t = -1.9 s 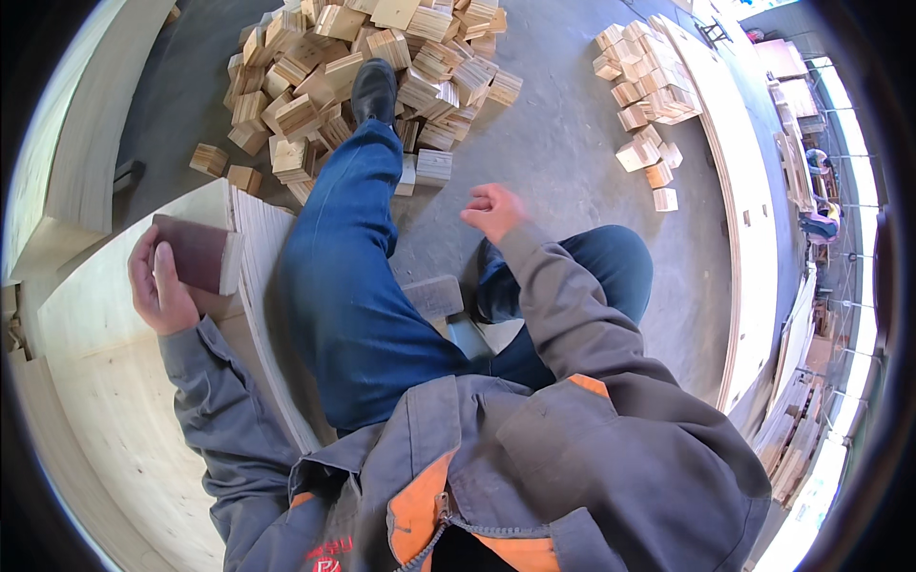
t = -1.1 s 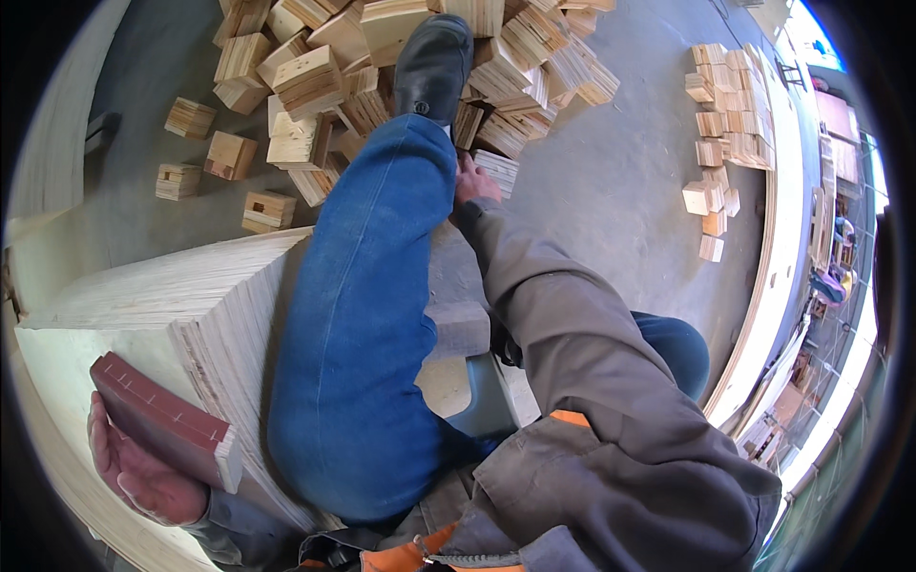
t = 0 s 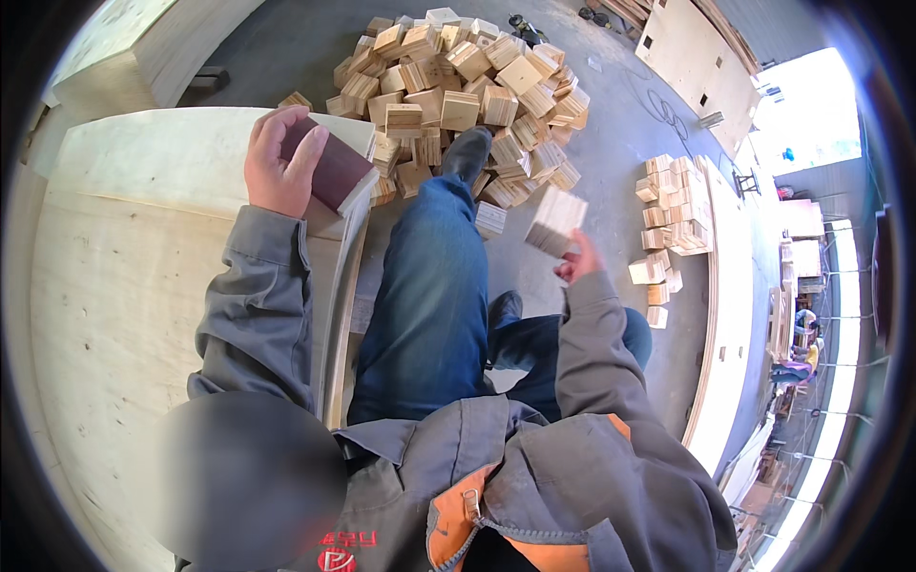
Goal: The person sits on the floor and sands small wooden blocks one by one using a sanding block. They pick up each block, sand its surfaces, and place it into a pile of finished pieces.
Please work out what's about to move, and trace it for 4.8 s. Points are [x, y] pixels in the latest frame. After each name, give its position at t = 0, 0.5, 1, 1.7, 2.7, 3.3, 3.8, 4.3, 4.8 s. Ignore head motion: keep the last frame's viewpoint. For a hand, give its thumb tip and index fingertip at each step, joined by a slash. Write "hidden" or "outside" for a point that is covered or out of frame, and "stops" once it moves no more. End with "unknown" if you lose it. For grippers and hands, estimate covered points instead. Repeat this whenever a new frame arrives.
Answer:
dark red sanding block: [329, 166] [322, 164] [304, 158] [320, 162] [397, 98] [294, 69] [301, 139] [315, 147] [311, 67]
layered plywood block: [555, 222] [520, 162] [382, 120] [259, 114] [329, 138] [335, 141] [329, 145] [339, 133] [348, 130]
left hand: [316, 130]/[304, 112] [290, 124]/[283, 111] [304, 183]/[253, 88] [280, 140]/[229, 103] [337, 183]/[284, 111] [339, 185]/[295, 114] [342, 180]/[294, 113] stops
right hand: [574, 230]/[565, 235] [567, 190]/[532, 186] [426, 133]/[406, 128] [330, 188]/[363, 121] [400, 145]/[430, 92] [310, 105]/[301, 62] [330, 180]/[309, 128] [350, 194]/[325, 137] [332, 97]/[326, 55]

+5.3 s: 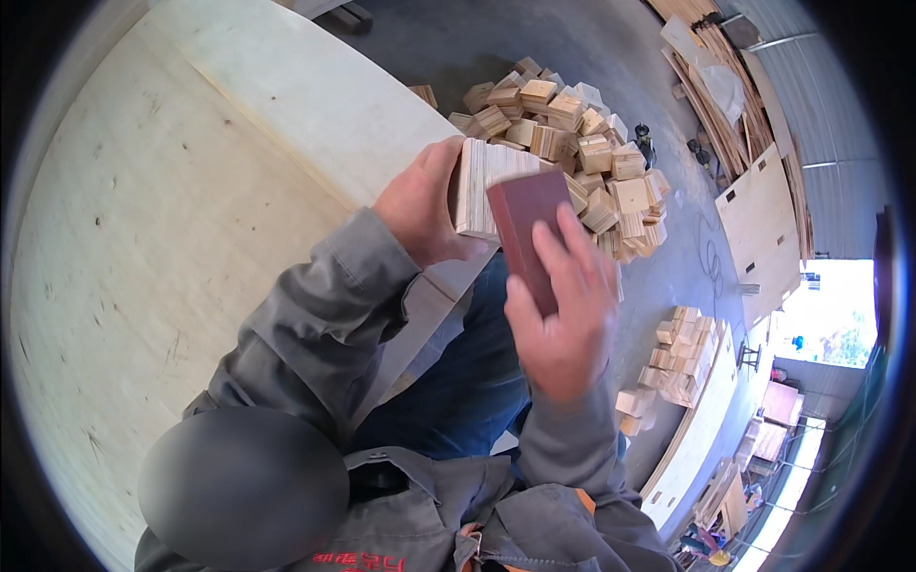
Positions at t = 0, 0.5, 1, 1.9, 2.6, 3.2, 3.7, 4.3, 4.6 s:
dark red sanding block: [535, 236] [527, 210] [518, 117] [555, 146] [592, 247] [598, 121] [614, 146] [566, 186] [590, 179]
layered plywood block: [491, 187] [484, 189] [496, 185] [492, 190] [499, 172] [498, 172] [493, 163] stops
left hand: [478, 242]/[466, 143] [478, 240]/[469, 144] [479, 242]/[471, 140] [468, 241]/[465, 143] [484, 217]/[469, 115] [493, 222]/[478, 121] [485, 213]/[457, 117] [472, 212]/[454, 113] [464, 213]/[448, 115]
right hand: [522, 278]/[539, 222] [515, 262]/[532, 206] [510, 164]/[521, 114] [545, 176]/[569, 133] [561, 300]/[585, 254] [582, 172]/[588, 126] [585, 172]/[622, 136] [551, 212]/[581, 176] [569, 213]/[601, 176]

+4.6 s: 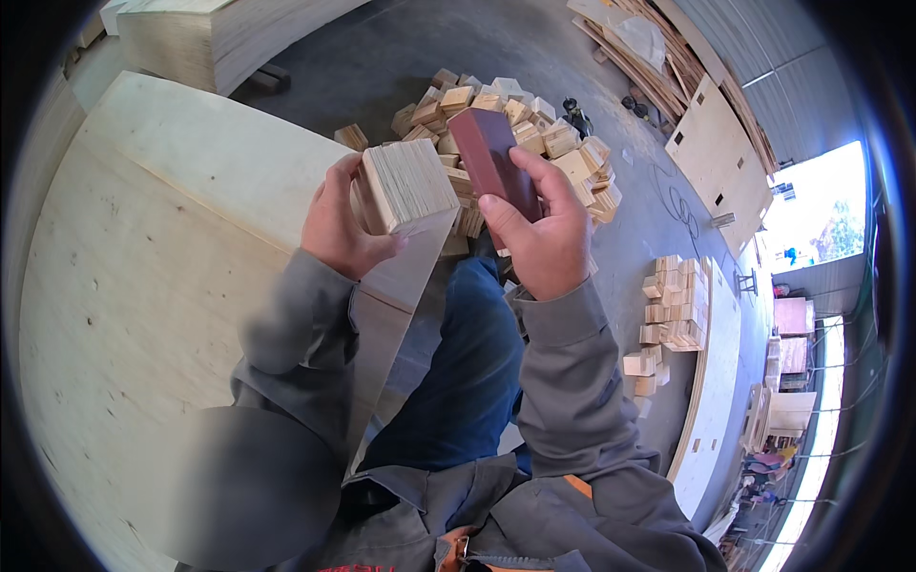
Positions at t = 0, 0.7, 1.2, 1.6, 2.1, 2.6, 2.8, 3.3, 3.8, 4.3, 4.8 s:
dark red sanding block: [495, 170] [499, 197] [510, 244] [452, 160] [490, 267] [459, 159] [495, 253] [456, 144] [452, 181] [480, 232] [434, 137]
layered plywood block: [406, 189] [416, 192] [414, 196] [407, 198] [417, 200] [422, 197] [422, 199] [423, 197] [416, 200] [420, 201] [411, 197]
left hand: [399, 236]/[361, 154] [433, 255]/[401, 158] [416, 245]/[370, 159] [415, 242]/[379, 166] [419, 245]/[386, 165] [423, 242]/[392, 165] [419, 244]/[387, 167] [425, 241]/[394, 163] [422, 240]/[386, 166] stops
right hand: [483, 206]/[506, 163] [489, 237]/[515, 191] [494, 285]/[518, 237] [450, 197]/[451, 151] [486, 287]/[498, 238] [471, 169]/[467, 138] [500, 263]/[498, 223] [456, 165]/[462, 128] [446, 213]/[445, 168] [465, 274]/[466, 225] [425, 172]/[423, 133]

